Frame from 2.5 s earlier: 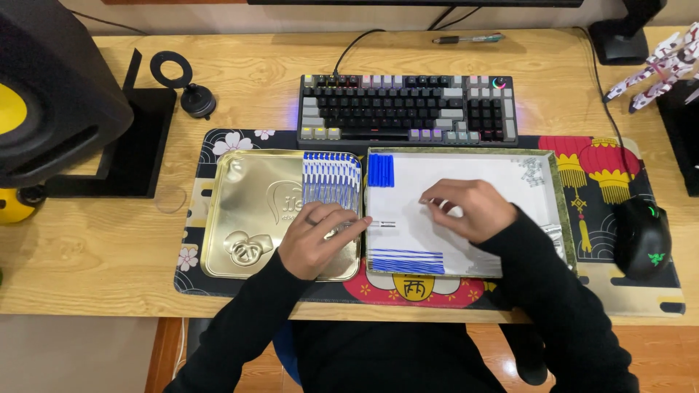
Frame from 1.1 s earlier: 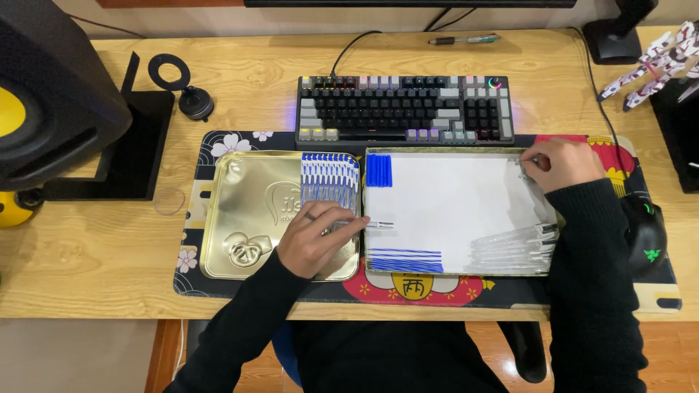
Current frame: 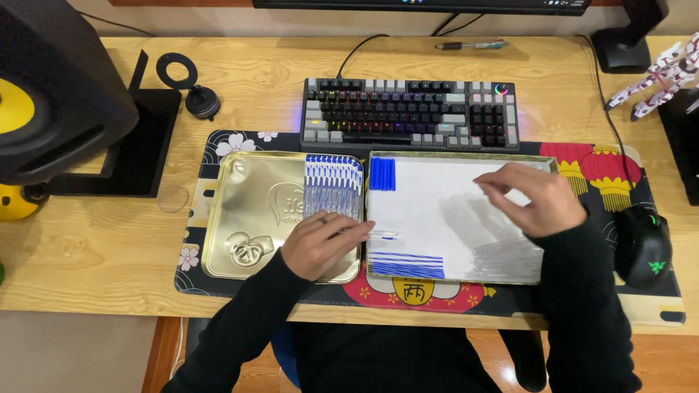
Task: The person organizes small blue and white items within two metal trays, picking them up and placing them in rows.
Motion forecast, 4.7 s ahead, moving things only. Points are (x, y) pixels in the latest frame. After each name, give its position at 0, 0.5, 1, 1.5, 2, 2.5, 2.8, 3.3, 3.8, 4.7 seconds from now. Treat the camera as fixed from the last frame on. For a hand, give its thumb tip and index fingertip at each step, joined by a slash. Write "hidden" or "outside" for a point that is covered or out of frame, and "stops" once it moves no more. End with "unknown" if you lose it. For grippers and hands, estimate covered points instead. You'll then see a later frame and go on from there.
clear pen barrel with white clip: (376, 235) (373, 246) (432, 228) (502, 242) (502, 240) (502, 240) (502, 240) hidden hidden hidden
left hand: (362, 237)/(369, 224) (372, 249)/(378, 238) (355, 232)/(362, 224) (352, 231)/(363, 221) (352, 230)/(361, 223) (350, 227)/(358, 223) (343, 218)/(350, 219) (319, 199)/(331, 206) (314, 194)/(324, 188) (306, 195)/(305, 174)
right hand: (485, 192)/(479, 183) (382, 255)/(373, 244) (459, 228)/(449, 222) (520, 256)/(510, 253) (517, 263)/(510, 261) (530, 262)/(523, 262) (535, 260)/(532, 259) (516, 255)/(505, 238) (487, 235)/(477, 216) (424, 217)/(422, 210)

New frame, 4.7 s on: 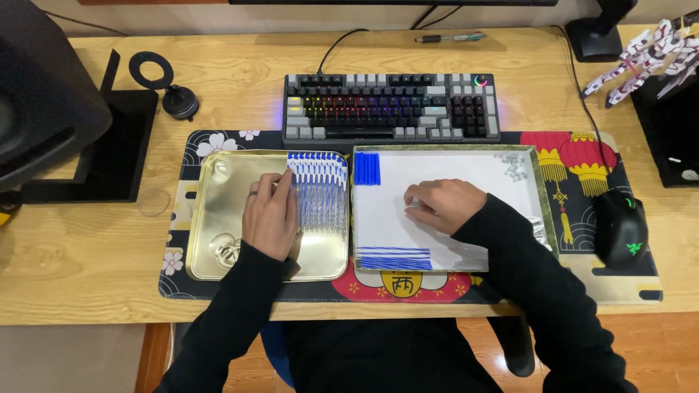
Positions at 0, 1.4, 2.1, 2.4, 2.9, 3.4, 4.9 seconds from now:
clear pen with white clip: (289, 172) (272, 182) (321, 196) (338, 205) (325, 202) (334, 205) (340, 229)
left hand: (291, 192)/(290, 171) (272, 191)/(273, 178) (320, 204)/(329, 184) (335, 219)/(347, 196) (329, 212)/(339, 188) (335, 216)/(342, 192) (333, 231)/(353, 215)
right hand: (411, 210)/(409, 202) (407, 213)/(407, 207) (347, 244)/(343, 243) (340, 252)/(338, 251) (336, 256)/(335, 253) (335, 254)/(336, 250) (366, 210)/(388, 230)

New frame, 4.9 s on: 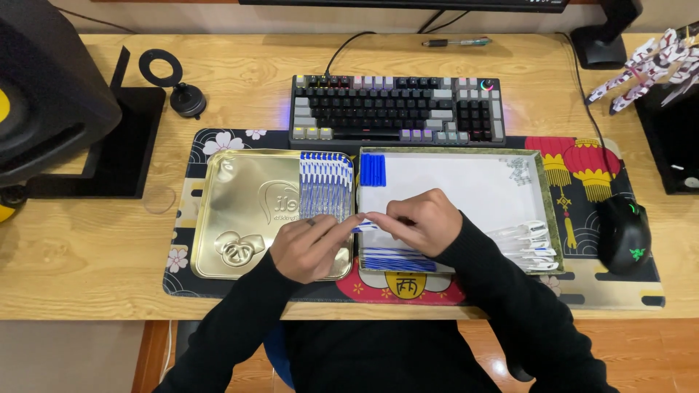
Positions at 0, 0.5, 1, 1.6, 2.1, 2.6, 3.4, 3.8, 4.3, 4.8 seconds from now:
clear pen with white clip: (352, 228) (348, 225) (331, 216) hidden hidden hidden hidden hidden hidden hidden
blue pen plunger: (378, 226) (384, 216) (408, 188) (409, 183) (411, 181) (404, 173) (388, 170) stops
left hand: (340, 231)/(361, 215) (333, 229)/(352, 213) (317, 222)/(330, 214) (331, 219)/(352, 195) (335, 226)/(358, 200) stops
right hand: (373, 211)/(394, 231) (387, 203)/(405, 226) (422, 167)/(427, 200) (424, 163)/(426, 195) (427, 159)/(427, 191) (412, 167)/(411, 160) (389, 207)/(387, 179) (383, 204)/(386, 179) (384, 201)/(387, 170) (384, 192)/(390, 168)

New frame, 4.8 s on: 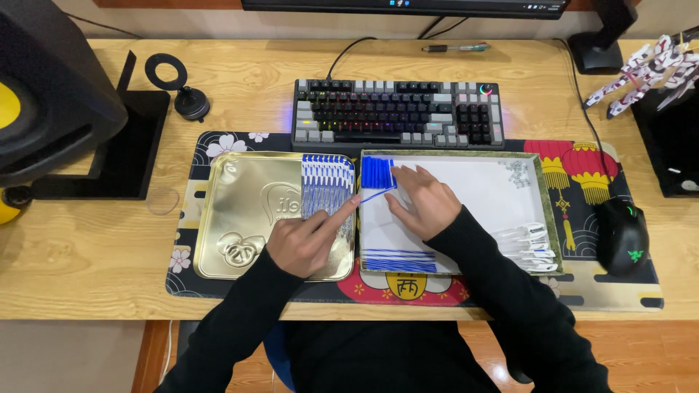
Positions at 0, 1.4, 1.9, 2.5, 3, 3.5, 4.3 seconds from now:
thin blue ink refill: (372, 196) (393, 199) (398, 225) (391, 243) (392, 257) stops
left hand: (331, 226)/(360, 199) (333, 231)/(363, 206) (335, 229)/(364, 205) (336, 228)/(363, 205) (338, 230)/(364, 206) (341, 234)/(367, 208) (356, 233)/(365, 230)
right hand: (385, 194)/(391, 171) (431, 184)/(423, 188) (415, 226)/(402, 209) (399, 246)/(397, 242) (389, 254)/(385, 252) (381, 234)/(375, 230) (375, 238)/(368, 234)

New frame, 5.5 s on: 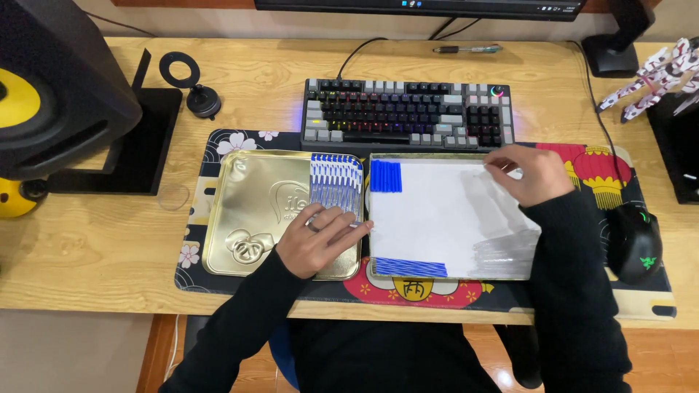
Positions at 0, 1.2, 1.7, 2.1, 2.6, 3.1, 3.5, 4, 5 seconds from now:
clear pen with white clip: (359, 226) (365, 224) (368, 226) (369, 227) (380, 236) (420, 223) (499, 238) (492, 239) hidden
left hand: (355, 224)/(367, 225) (348, 218)/(369, 216) (350, 220)/(366, 215) (349, 220)/(368, 216) (366, 238)/(375, 226) (356, 232)/(364, 208) (347, 226)/(361, 209) (343, 230)/(360, 207) (303, 188)/(285, 168)
right hand: (489, 170)/(487, 160) (537, 166)/(541, 169) (530, 171)/(531, 168) (533, 159)/(536, 159) (398, 245)/(390, 230) (459, 222)/(443, 215) (536, 251)/(525, 237) (515, 257)/(502, 231) (499, 252)/(490, 236)

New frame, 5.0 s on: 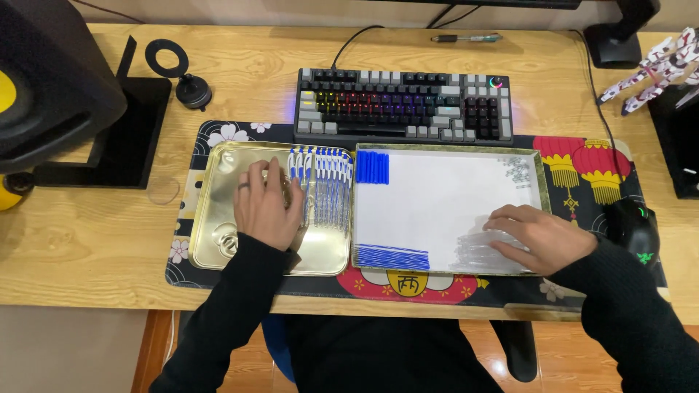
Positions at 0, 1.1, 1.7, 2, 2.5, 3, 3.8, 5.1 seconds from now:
blue and white retractable pen: (292, 175) (294, 176) (278, 182) (274, 185) (272, 174) (331, 189) (335, 201) (348, 221)
left hand: (296, 181)/(277, 161) (293, 187)/(287, 171) (281, 190)/(272, 166) (280, 187)/(271, 173) (278, 173)/(275, 168) (327, 201)/(336, 173) (334, 209)/(344, 178) (339, 226)/(362, 205)
right hand: (495, 247)/(486, 230) (414, 206)/(413, 195) (402, 209)/(403, 203) (399, 208)/(399, 205) (396, 210)/(396, 208) (368, 229)/(362, 227) (345, 248)/(336, 244) (374, 197)/(386, 232)

